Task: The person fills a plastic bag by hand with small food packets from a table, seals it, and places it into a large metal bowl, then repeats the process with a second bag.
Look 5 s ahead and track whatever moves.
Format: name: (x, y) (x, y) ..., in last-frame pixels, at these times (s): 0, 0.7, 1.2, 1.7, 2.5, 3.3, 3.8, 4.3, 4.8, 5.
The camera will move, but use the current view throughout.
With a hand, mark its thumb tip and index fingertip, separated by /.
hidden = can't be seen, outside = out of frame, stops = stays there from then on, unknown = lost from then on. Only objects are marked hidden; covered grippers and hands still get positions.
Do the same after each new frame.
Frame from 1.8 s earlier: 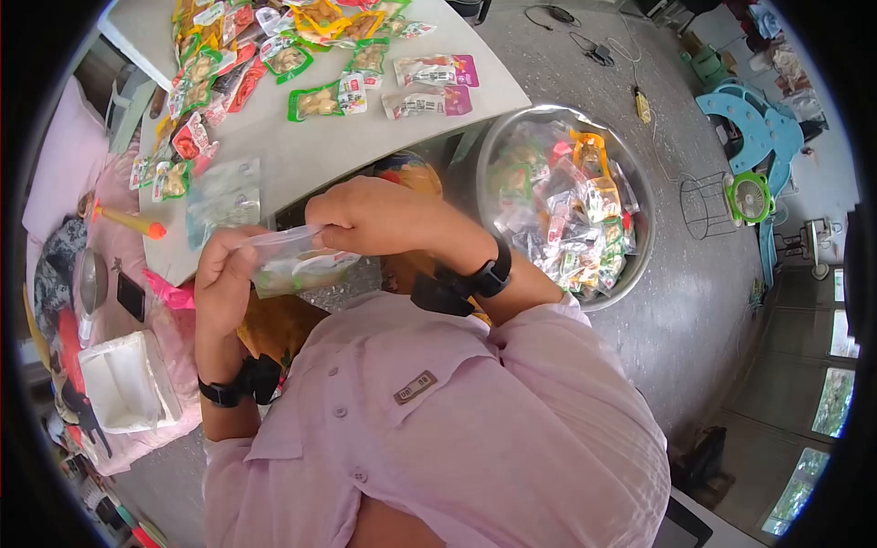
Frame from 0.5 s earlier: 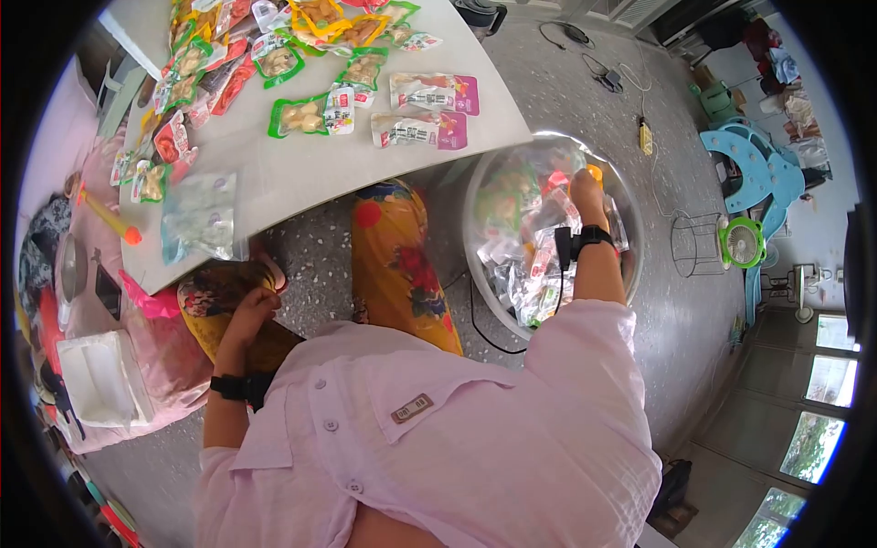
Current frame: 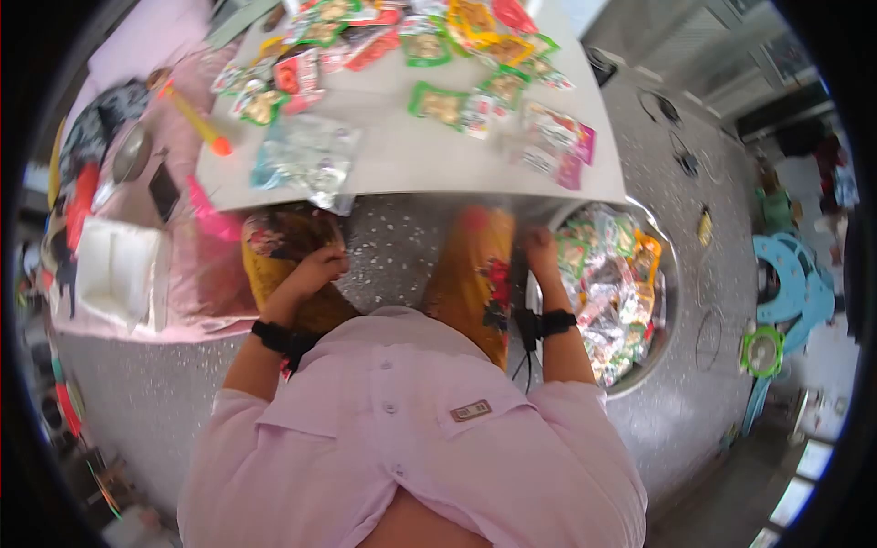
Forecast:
clear zip bag: hidden hidden hidden hidden hidden (134, 276) (138, 267) (256, 257) (278, 263) (280, 268)
left hand: (346, 263)/(348, 265) (321, 216)/(315, 192) (338, 199)/(318, 161) (324, 208)/(304, 165) (134, 289)/(127, 284) (126, 273)/(129, 273) (143, 254)/(146, 264) (283, 242)/(281, 255) (291, 248)/(288, 262) (287, 254)/(285, 266)
right hand: (528, 234)/(528, 230) (463, 181)/(466, 175) (424, 158)/(422, 149) (422, 164)/(418, 156) (424, 163)/(422, 155) (424, 162)/(422, 155) (390, 167)/(390, 160) (285, 258)/(281, 250) (304, 258)/(299, 243) (307, 257)/(302, 242)

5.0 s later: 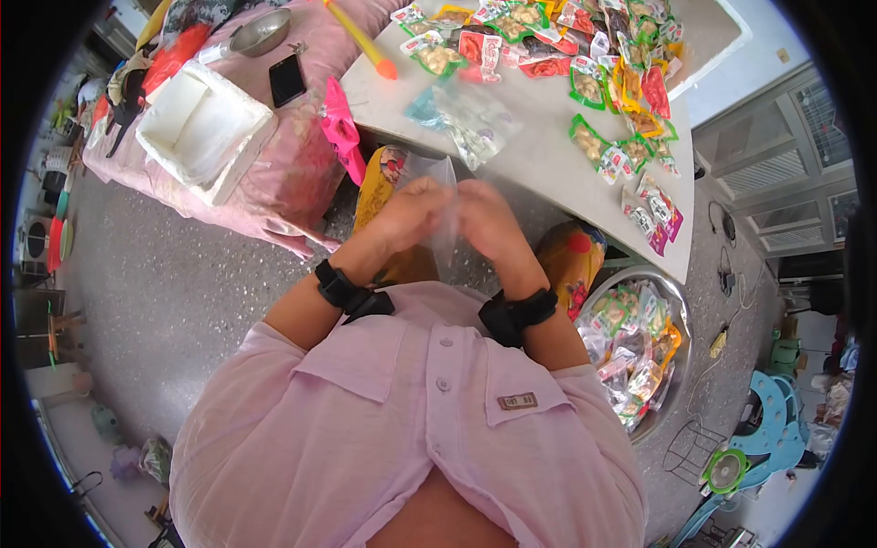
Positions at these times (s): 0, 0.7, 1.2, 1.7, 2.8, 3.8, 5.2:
clear zip bag: (426, 199) (435, 149) (460, 91) (485, 106) (486, 104) (486, 117) (507, 105)
green snack packet: (598, 148) (598, 148) (598, 148) (594, 142) (558, 142) (532, 153) (510, 100)
left hand: (446, 189)/(438, 198) (440, 166)/(442, 143) (491, 111)/(495, 107) (504, 137)/(504, 131) (509, 133)/(507, 129) (524, 144)/(521, 141) (532, 132)/(533, 128)
right hand: (459, 201)/(452, 188) (437, 157)/(431, 144) (512, 117)/(515, 114) (601, 139)/(611, 131) (563, 153)/(570, 145) (546, 145)/(543, 136) (528, 139)/(527, 135)

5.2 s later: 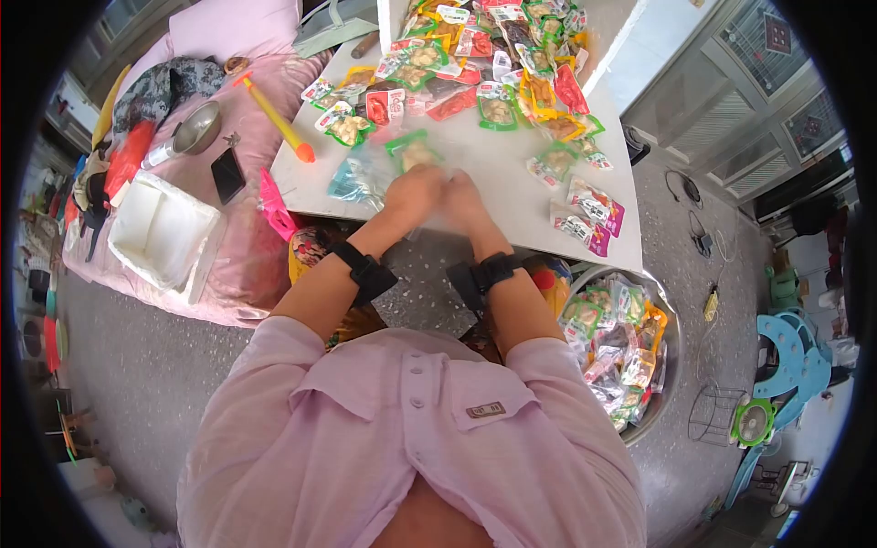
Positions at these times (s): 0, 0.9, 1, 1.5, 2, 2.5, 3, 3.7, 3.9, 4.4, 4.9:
green snack packet: (552, 164) (538, 155) (535, 157) (540, 149) (479, 208) (421, 182) (397, 168) (404, 169) (405, 171) (405, 172) (397, 171)
left hand: (437, 183)/(439, 178) (439, 196)/(439, 193) (439, 194)/(439, 191) (443, 186)/(441, 186) (452, 180)/(448, 179) (462, 190)/(461, 185) (455, 182)/(456, 172) (445, 207)/(443, 205) (445, 210)/(442, 209) (444, 210)/(443, 208) (445, 196)/(441, 195)
right hand: (441, 186)/(440, 182) (533, 167)/(549, 155) (527, 167)/(543, 152) (541, 161)/(547, 152) (492, 203)/(488, 196) (455, 188)/(448, 180) (434, 192)/(432, 178) (483, 121)/(491, 104) (480, 132)/(492, 112) (470, 129)/(477, 101) (516, 132)/(520, 116)

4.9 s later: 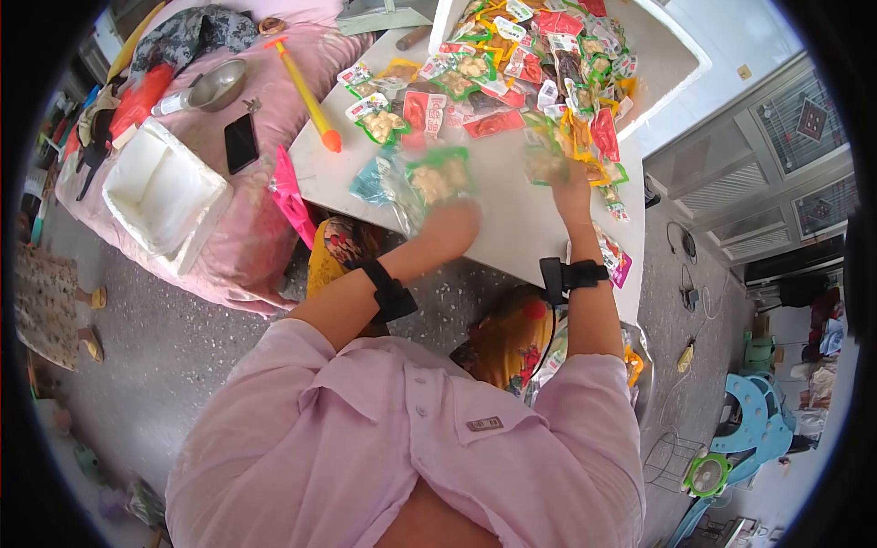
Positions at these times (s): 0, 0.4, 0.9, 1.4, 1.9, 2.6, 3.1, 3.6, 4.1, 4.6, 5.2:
clear zip bag: (440, 182) (439, 178) (440, 180) (441, 179) (448, 185) (447, 189) (449, 174) (454, 178) (483, 181) (478, 186) (467, 331)
green snack packet: (447, 174) (449, 170) (449, 171) (449, 169) (457, 176) (445, 171) (440, 170) (447, 172) (455, 185) (464, 201) (484, 359)
green snack packet: (429, 185) (429, 182) (431, 183) (430, 181) (432, 188) (427, 191) (425, 175) (433, 172) (437, 183) (441, 196) (477, 353)
green snack packet: (545, 153) (530, 233) (486, 244) (488, 241) (500, 232) (474, 196) (465, 174) (472, 177) (476, 194) (481, 214) (490, 367)
left hand: (473, 222)/(469, 220) (478, 205)/(475, 203) (477, 215)/(474, 208) (476, 209)/(467, 203) (488, 216)/(483, 209) (487, 225)/(484, 218) (488, 210)/(491, 205) (485, 236)/(495, 212) (464, 185)/(465, 176) (474, 134)/(483, 131) (466, 304)/(471, 300)
right hand: (555, 173)/(563, 157) (558, 218)/(557, 210) (488, 220)/(488, 211) (510, 253)/(507, 244) (512, 230)/(508, 220) (493, 223)/(492, 214) (472, 211)/(472, 203) (486, 217)/(480, 210) (528, 204)/(538, 196) (542, 199)/(545, 189) (507, 356)/(512, 341)

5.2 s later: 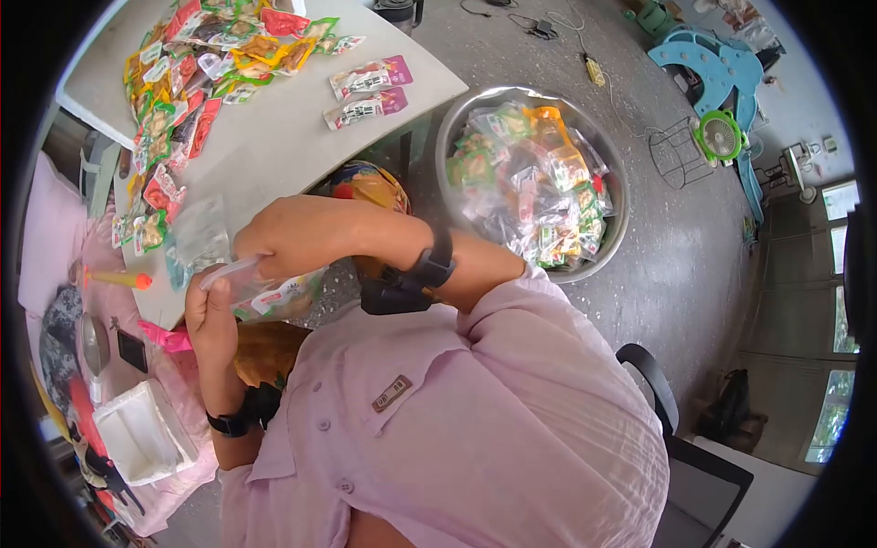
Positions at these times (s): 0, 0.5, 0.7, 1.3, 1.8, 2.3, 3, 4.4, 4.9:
clear zip bag: (267, 285) (423, 205) (495, 183) (475, 220) stops
green snack packet: (278, 293) (408, 215) (485, 189) hidden hidden hidden hidden hidden hidden
green snack packet: (265, 297) (390, 210) (478, 180) hidden hidden hidden hidden hidden hidden
green snack packet: (297, 290) (426, 223) (492, 200) hidden hidden hidden hidden hidden hidden
clear zip bag: hidden hidden hidden hidden hidden hidden (158, 432) (225, 357) (224, 354)
left hand: (217, 281)/(227, 270) (272, 297)/(277, 293) (277, 313)/(282, 312) (275, 307)/(280, 305) (268, 310)/(274, 307) (178, 370)/(180, 365) (155, 432)/(154, 434) (262, 351)/(265, 346) (255, 347)/(257, 348)
right hand: (267, 276)/(266, 259) (421, 185)/(417, 175) (509, 174)/(509, 173) (593, 229)/(596, 231) (433, 194)/(433, 191) (343, 208)/(340, 195) (341, 207)/(337, 198) (250, 341)/(253, 338) (249, 335)/(253, 338)

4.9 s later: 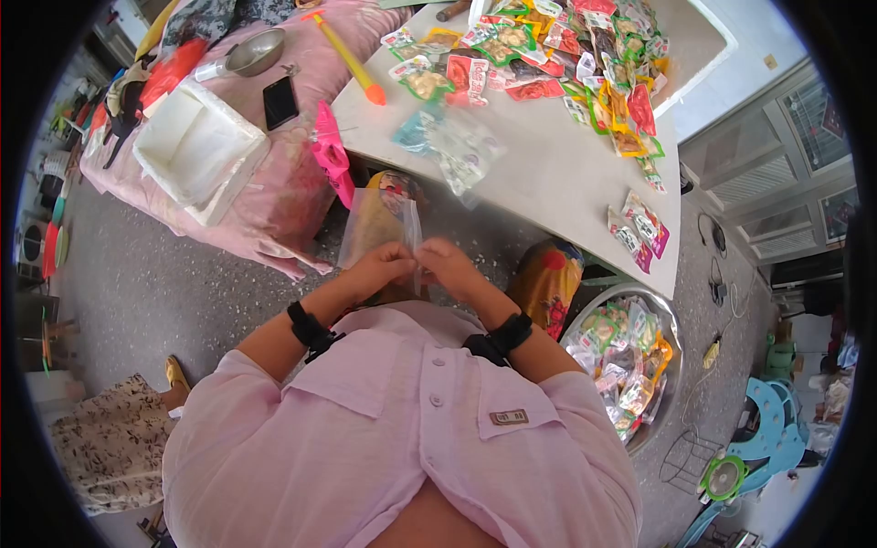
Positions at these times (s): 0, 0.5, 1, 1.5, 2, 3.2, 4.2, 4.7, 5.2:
clear zip bag: (381, 233) (380, 232) (377, 230) (380, 239) (375, 225) (409, 126) (415, 123) (421, 124) (437, 127)
red snack packet: (467, 75) (467, 75) (467, 75) (467, 75) (467, 75) (468, 73) (518, 100) (514, 156) (511, 158)
left hand: (413, 266)/(410, 268) (413, 261)/(400, 258) (411, 263)/(405, 259) (398, 258)/(399, 259) (386, 247)/(386, 246) (450, 139)/(446, 138) (454, 140)/(454, 134) (464, 138)/(461, 135) (490, 157)/(493, 155)
right hand: (420, 253)/(414, 256) (414, 247)/(408, 251) (411, 246)/(407, 249) (411, 248)/(405, 251) (393, 252)/(392, 255) (483, 97)/(493, 96) (539, 116)/(536, 114) (543, 154)/(541, 151) (529, 151)/(527, 151)

